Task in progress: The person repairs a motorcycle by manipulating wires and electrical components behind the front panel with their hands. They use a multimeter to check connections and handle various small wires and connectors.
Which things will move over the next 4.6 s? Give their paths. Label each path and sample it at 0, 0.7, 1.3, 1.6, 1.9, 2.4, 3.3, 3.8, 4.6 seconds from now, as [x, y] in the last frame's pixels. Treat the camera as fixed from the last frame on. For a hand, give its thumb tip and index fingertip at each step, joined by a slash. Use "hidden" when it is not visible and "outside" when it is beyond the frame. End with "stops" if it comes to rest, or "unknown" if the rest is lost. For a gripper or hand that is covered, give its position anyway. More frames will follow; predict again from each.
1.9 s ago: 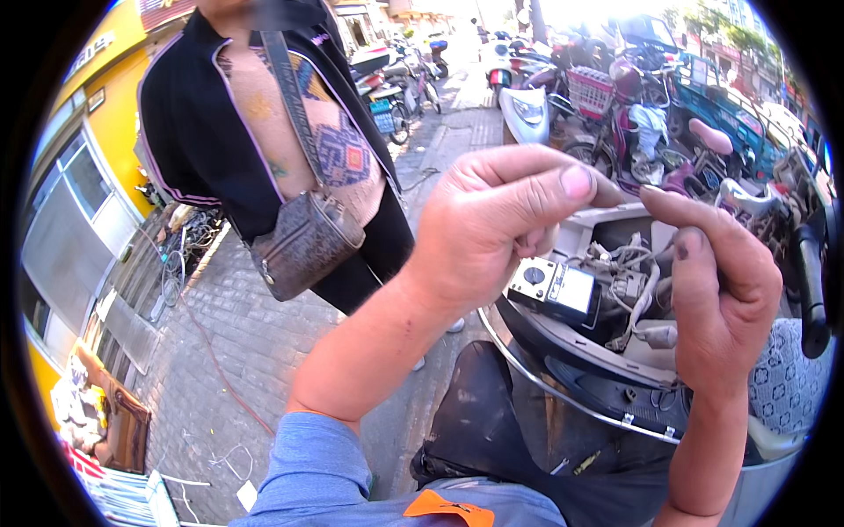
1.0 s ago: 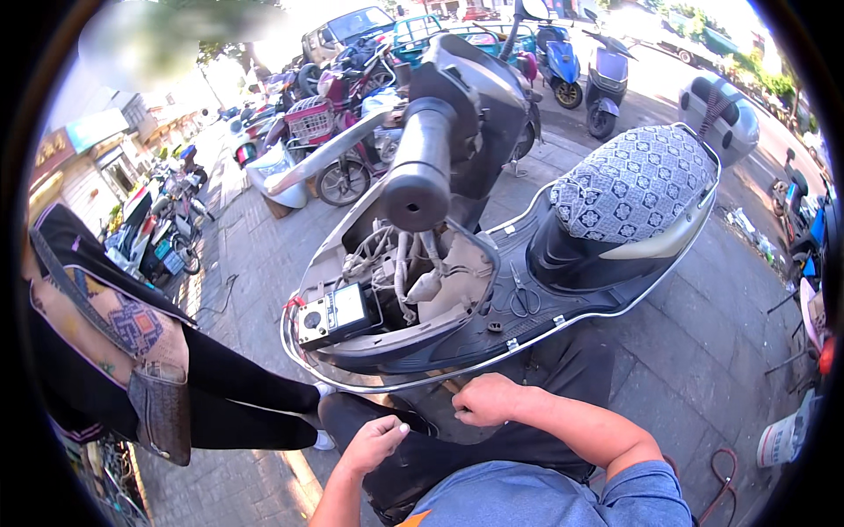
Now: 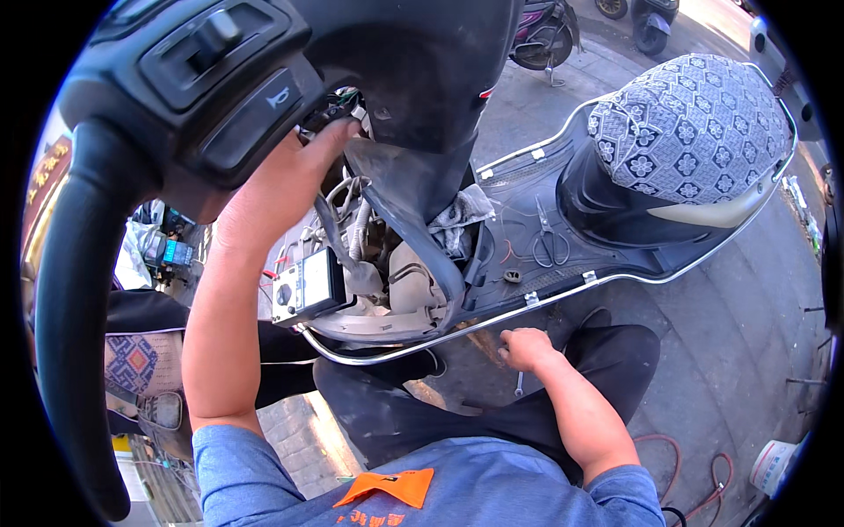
roll of black electrical tape: [512, 277] [512, 277] [524, 298] [533, 313] [544, 332] [429, 390] [345, 387] [418, 383] [420, 408]
gray sleeved wire harness: [323, 211] hidden hidden hidden hidden hidden [353, 213] stops
left hand: [353, 130]/[327, 105] [316, 123]/[312, 108] [343, 371]/[326, 350] [416, 397]/[419, 395] [474, 384]/[475, 373] [422, 379]/[429, 370] [346, 377]/[359, 363] [425, 371]/[420, 366] [431, 427]/[430, 409]
right hand: [502, 352]/[506, 343] [565, 284]/[568, 284] [504, 280]/[501, 271] [519, 261]/[539, 256] [524, 341]/[544, 316] [418, 418]/[427, 369] [369, 400]/[342, 372] [425, 388]/[426, 384] [445, 404]/[447, 403]

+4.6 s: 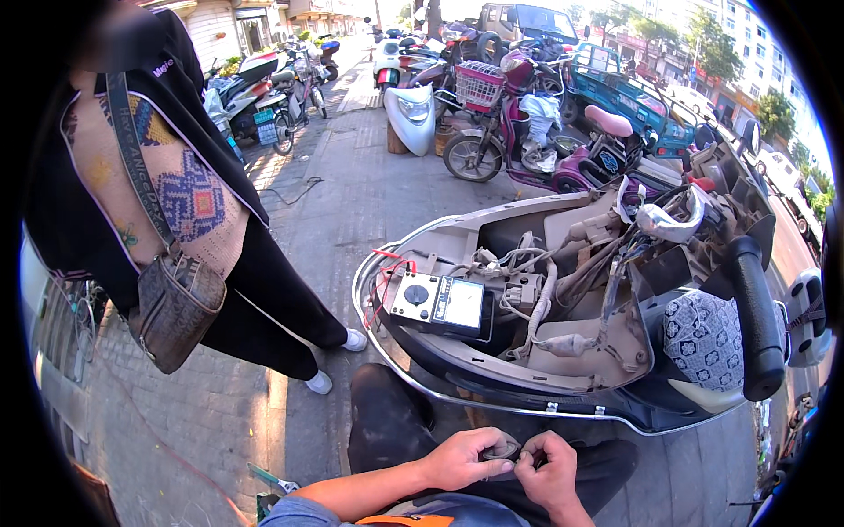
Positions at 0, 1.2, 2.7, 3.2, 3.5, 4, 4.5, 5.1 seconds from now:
roll of black electrical tape: [504, 451] [521, 452] [504, 462] [511, 471] [511, 474] [552, 475] [592, 473] [690, 328]
gray sleeved wire harness: [613, 283] [613, 283] [613, 283] [613, 283] [613, 283] [613, 283] [613, 283] [615, 259]
left hand: [509, 469]/[506, 455] [523, 474]/[520, 457] [512, 478]/[521, 463] [513, 477]/[520, 475] [527, 484]/[541, 447] [532, 473]/[551, 437] [600, 304]/[581, 271] [631, 224]/[637, 234]
right hand: [524, 455]/[530, 454] [555, 459]/[557, 462] [585, 473]/[591, 474] [583, 457]/[587, 458] [553, 451]/[553, 454] [529, 461]/[521, 446] [607, 464]/[593, 453] [685, 289]/[671, 291]

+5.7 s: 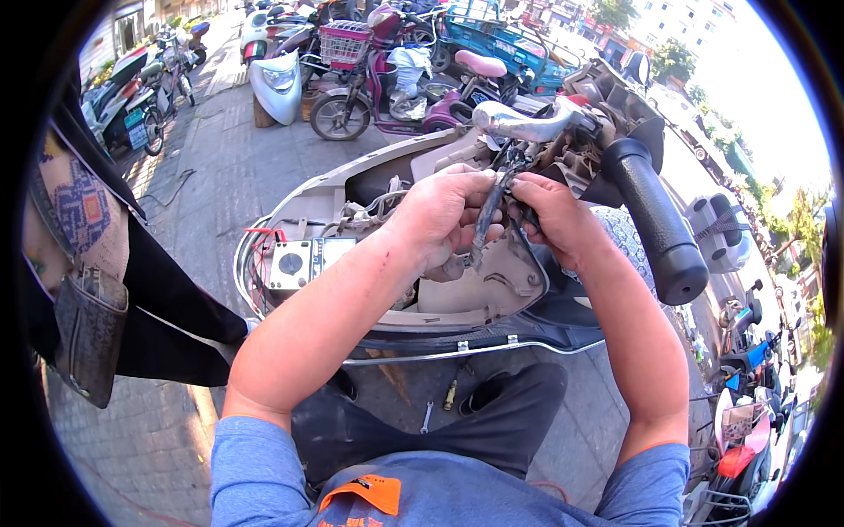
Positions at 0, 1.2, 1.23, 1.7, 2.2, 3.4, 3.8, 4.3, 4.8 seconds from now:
roll of black electrical tape: hidden [523, 214] [530, 213] [498, 195] [458, 175] [496, 182] [521, 177] [507, 173] [508, 177]
gray sleeved wire harness: [492, 204] [494, 210] [500, 213] hidden hidden [482, 186] [500, 194] [478, 194] [461, 193]
left hand: [484, 175]/[494, 181] [490, 187]/[483, 202] [494, 190]/[488, 203] [506, 219]/[501, 218] [489, 189]/[489, 190] [495, 147]/[492, 168] [508, 159]/[505, 168] [502, 201]/[499, 208] [474, 141]/[477, 169]
right hand: [513, 183]/[504, 192] [527, 220]/[516, 220] [530, 224]/[520, 222] [507, 188]/[501, 208] [467, 174]/[478, 192] [488, 190]/[491, 182] [524, 184]/[531, 169] [495, 167]/[505, 154] [511, 179]/[508, 167]

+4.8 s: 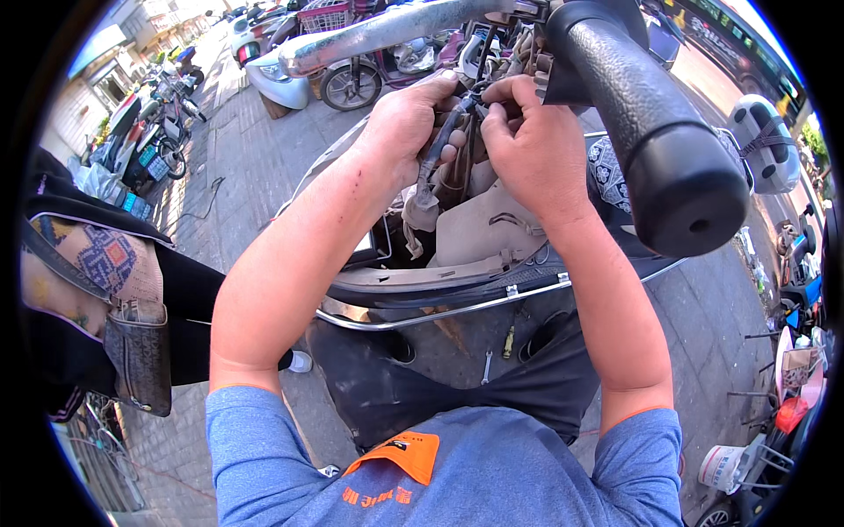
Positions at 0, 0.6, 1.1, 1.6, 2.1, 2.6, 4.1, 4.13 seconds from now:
roll of black electrical tape: [490, 102] [498, 107] [518, 109] [466, 76] [468, 61] [507, 92] [482, 91] [481, 87]
gray sleeved wire harness: [446, 132] [443, 117] [476, 123] [465, 110] [457, 100] [473, 105] [468, 129] [467, 125]
left hand: [447, 73]/[460, 101] [464, 77]/[469, 96] [480, 102]/[491, 91] [479, 114]/[491, 104] [452, 52]/[471, 78] [484, 64]/[496, 87] [457, 73]/[477, 99] [460, 72]/[478, 97]
right hand: [492, 103]/[489, 91] [486, 110]/[490, 99] [518, 113]/[532, 98] [467, 92]/[473, 63] [506, 85]/[505, 74] [500, 99]/[516, 91] [522, 113]/[530, 99] [518, 114]/[526, 99]

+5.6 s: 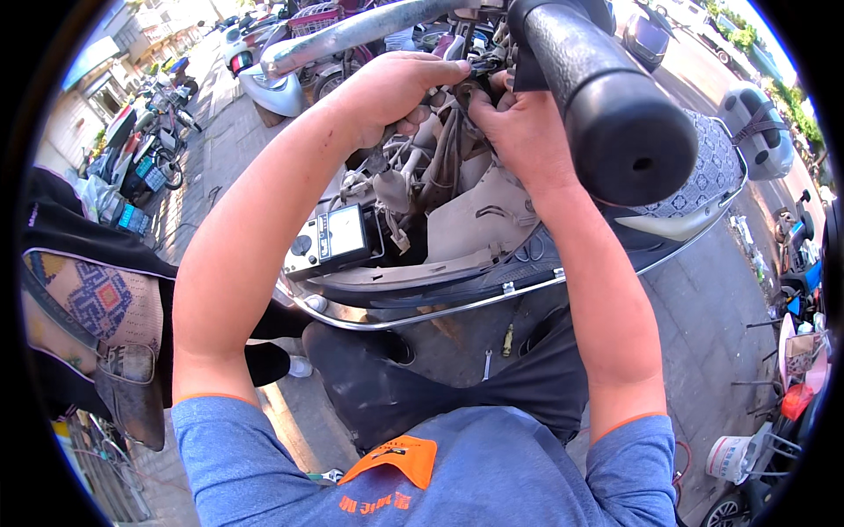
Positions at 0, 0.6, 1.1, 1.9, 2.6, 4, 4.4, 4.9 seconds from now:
roll of black electrical tape: hidden [483, 104] [474, 89] [461, 63] hidden hidden hidden hidden
gray sleeved wire harness: [429, 112] [456, 101] [458, 112] [442, 118] hidden hidden hidden hidden
left hand: [465, 67]/[459, 85] [459, 93]/[464, 95] [468, 110]/[469, 105] [444, 53]/[459, 85] [454, 54]/[460, 57] [468, 45]/[472, 69] [446, 57]/[452, 76] [409, 51]/[417, 65]
right hand: [474, 97]/[491, 102] [471, 104]/[500, 117] [474, 96]/[482, 71] [470, 119]/[483, 97] [466, 105]/[470, 74] [452, 122]/[475, 108] [440, 129]/[464, 128] [458, 121]/[474, 84]

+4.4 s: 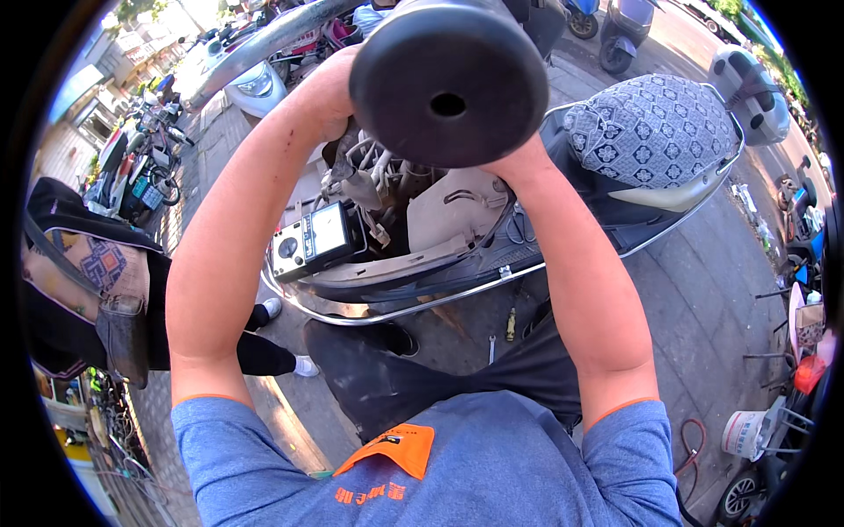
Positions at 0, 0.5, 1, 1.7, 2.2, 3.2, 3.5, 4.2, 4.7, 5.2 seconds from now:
roll of black electrical tape: hidden hidden hidden [434, 61] [440, 66] [455, 79] [483, 85] [472, 78] [468, 88] [477, 91]
gray sleeved wire harness: hidden hidden hidden [421, 100] [419, 105] [415, 116] [411, 147] [434, 158] [452, 168] [448, 167]
left hand: [431, 41]/[437, 59] [398, 39]/[406, 51] [452, 38]/[452, 47] [446, 44]/[447, 58] [432, 37]/[443, 48] [454, 59]/[460, 68] [459, 77]/[460, 80] [475, 104]/[473, 101] [493, 98]/[466, 109] [467, 73]/[467, 92]
right hand: [430, 103]/[452, 103] [446, 98]/[459, 66] [466, 81]/[465, 84] [485, 68]/[475, 78] [546, 169]/[549, 173] [452, 99]/[480, 78] [485, 93]/[501, 88] [477, 95]/[484, 66] [484, 122]/[485, 67] [442, 120]/[476, 117]

